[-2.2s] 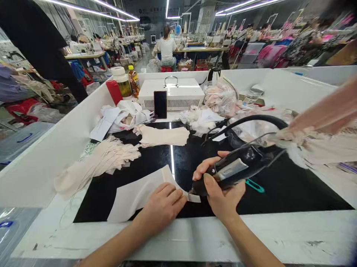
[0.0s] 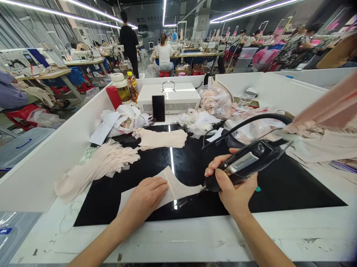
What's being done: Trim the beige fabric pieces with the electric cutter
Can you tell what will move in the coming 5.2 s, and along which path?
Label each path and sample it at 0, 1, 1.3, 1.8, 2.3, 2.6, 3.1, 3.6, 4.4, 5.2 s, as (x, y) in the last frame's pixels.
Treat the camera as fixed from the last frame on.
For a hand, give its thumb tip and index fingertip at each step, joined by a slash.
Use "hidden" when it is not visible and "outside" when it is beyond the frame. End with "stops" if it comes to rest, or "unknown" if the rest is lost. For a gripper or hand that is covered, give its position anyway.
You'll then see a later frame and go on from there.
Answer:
black electric cutter: (245, 163) (220, 155) (218, 155) (216, 157) (215, 158) (217, 157) (220, 153) (215, 154) (215, 159) (221, 171)
beige fabric piece: (158, 191) (165, 207) (165, 208) (163, 209) (163, 209) (163, 210) stops
left hand: (165, 190)/(169, 187) (180, 201)/(185, 182) (178, 203)/(183, 181) (178, 204)/(181, 182) (178, 205)/(182, 184) (179, 205)/(182, 184) (181, 205)/(184, 180) (181, 206)/(184, 185) (181, 204)/(187, 182) (180, 203)/(187, 177)
right hand: (212, 165)/(231, 153) (193, 161)/(208, 152) (192, 162)/(206, 154) (190, 162)/(205, 151) (190, 162)/(204, 150) (191, 163)/(207, 150) (196, 156)/(210, 144) (190, 158)/(205, 146) (190, 163)/(204, 152) (194, 176)/(205, 162)

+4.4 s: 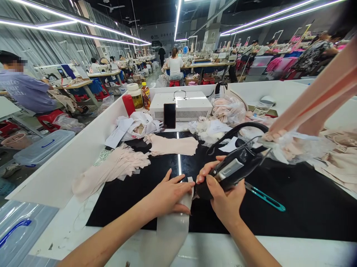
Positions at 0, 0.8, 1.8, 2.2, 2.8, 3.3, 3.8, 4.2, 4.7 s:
black electric cutter: (232, 169) (239, 183) (234, 182) (251, 180) (241, 172) (248, 189) (247, 172) (220, 156) (217, 156)
beige fabric piece: (174, 221) (173, 223) (172, 225) (169, 227) (170, 204) (170, 207) (171, 210) stops
left hand: (191, 216)/(198, 192) (190, 215)/(198, 187) (187, 216)/(197, 189) (186, 209)/(186, 198) (167, 215)/(179, 219) (177, 195)/(184, 193) (180, 196)/(185, 196) stops
right hand: (204, 172)/(219, 162) (209, 186)/(220, 172) (203, 184)/(216, 171) (212, 183)/(228, 167) (206, 175)/(223, 167) (213, 189)/(225, 179) (213, 174)/(224, 164) (194, 159)/(205, 151) (191, 160)/(202, 152)

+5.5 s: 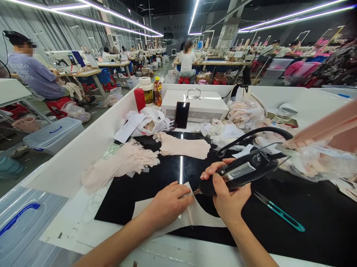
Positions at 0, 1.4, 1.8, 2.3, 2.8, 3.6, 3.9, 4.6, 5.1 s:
black electric cutter: (242, 171) (238, 174) (253, 181) (242, 179) (242, 180) (246, 185) (242, 184) (281, 209) (282, 207)
beige fabric piece: (177, 212) (172, 206) (171, 206) (164, 203) (163, 203) (162, 204) (161, 204) (165, 207) (163, 207)
left hand: (186, 201)/(192, 201) (186, 202)/(191, 200) (193, 206)/(194, 206) (194, 211)/(196, 210) (193, 211)/(197, 209) (197, 215)/(199, 211) (196, 215)/(200, 210) (207, 220)/(210, 215) (201, 221)/(208, 215)
right hand: (211, 171)/(223, 164) (211, 175)/(227, 168) (227, 180)/(243, 173) (216, 180)/(233, 172) (217, 180)/(233, 173) (220, 187)/(236, 176) (215, 184)/(230, 176) (248, 204)/(262, 190) (250, 203)/(264, 190)

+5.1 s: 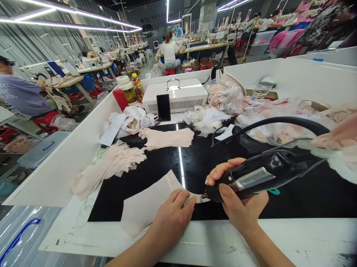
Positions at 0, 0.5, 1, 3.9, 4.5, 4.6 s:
black electric cutter: (257, 177) (238, 170) (230, 167) (241, 150) stops
beige fabric piece: (155, 200) (155, 199) (155, 198) (167, 146) (166, 141) (165, 141)
left hand: (190, 205)/(197, 198) (189, 205)/(197, 196) (190, 208)/(197, 198) (145, 137)/(147, 131) (154, 136)/(153, 132) (145, 143)/(149, 139)
right hand: (216, 179)/(229, 165) (205, 172)/(218, 161) (201, 169)/(214, 160) (186, 137)/(185, 135) (183, 135)/(181, 133) (179, 142)/(178, 141)

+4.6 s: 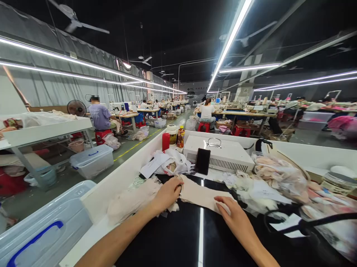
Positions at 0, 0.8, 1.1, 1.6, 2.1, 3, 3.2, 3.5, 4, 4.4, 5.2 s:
beige fabric piece: hidden (141, 194) (154, 225) outside outside outside outside outside (204, 250) (206, 251) outside
left hand: (178, 186)/(183, 184) (138, 180)/(139, 186) (156, 202)/(153, 215) (190, 248)/(182, 242) (202, 257)/(187, 262) outside outside (204, 258)/(190, 259) outside outside outside
right hand: (217, 203)/(214, 201) (198, 233)/(195, 237) (181, 247)/(182, 217) unknown

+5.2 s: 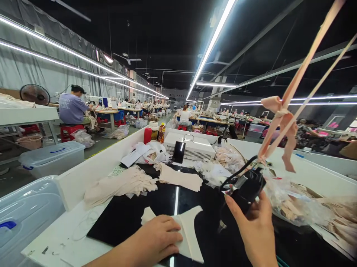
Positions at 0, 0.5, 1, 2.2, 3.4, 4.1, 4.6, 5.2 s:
black electric cutter: (244, 193) (242, 196) (241, 206) stops
beige fabric piece: (181, 228) (175, 225) (174, 226) (175, 221) (174, 220) (172, 222) stops
left hand: (179, 250)/(182, 243) (193, 259)/(189, 261) (199, 262)/outside (201, 251)/(197, 259) (198, 251)/(196, 256) (198, 248)/(198, 250) (196, 253)/(197, 258) (199, 263)/(200, 259)
right hand: (225, 192)/(246, 184) (221, 200)/(235, 199) (225, 218)/(237, 205) (221, 217)/(234, 206) (220, 215)/(234, 204) (221, 215)/(235, 205) stops

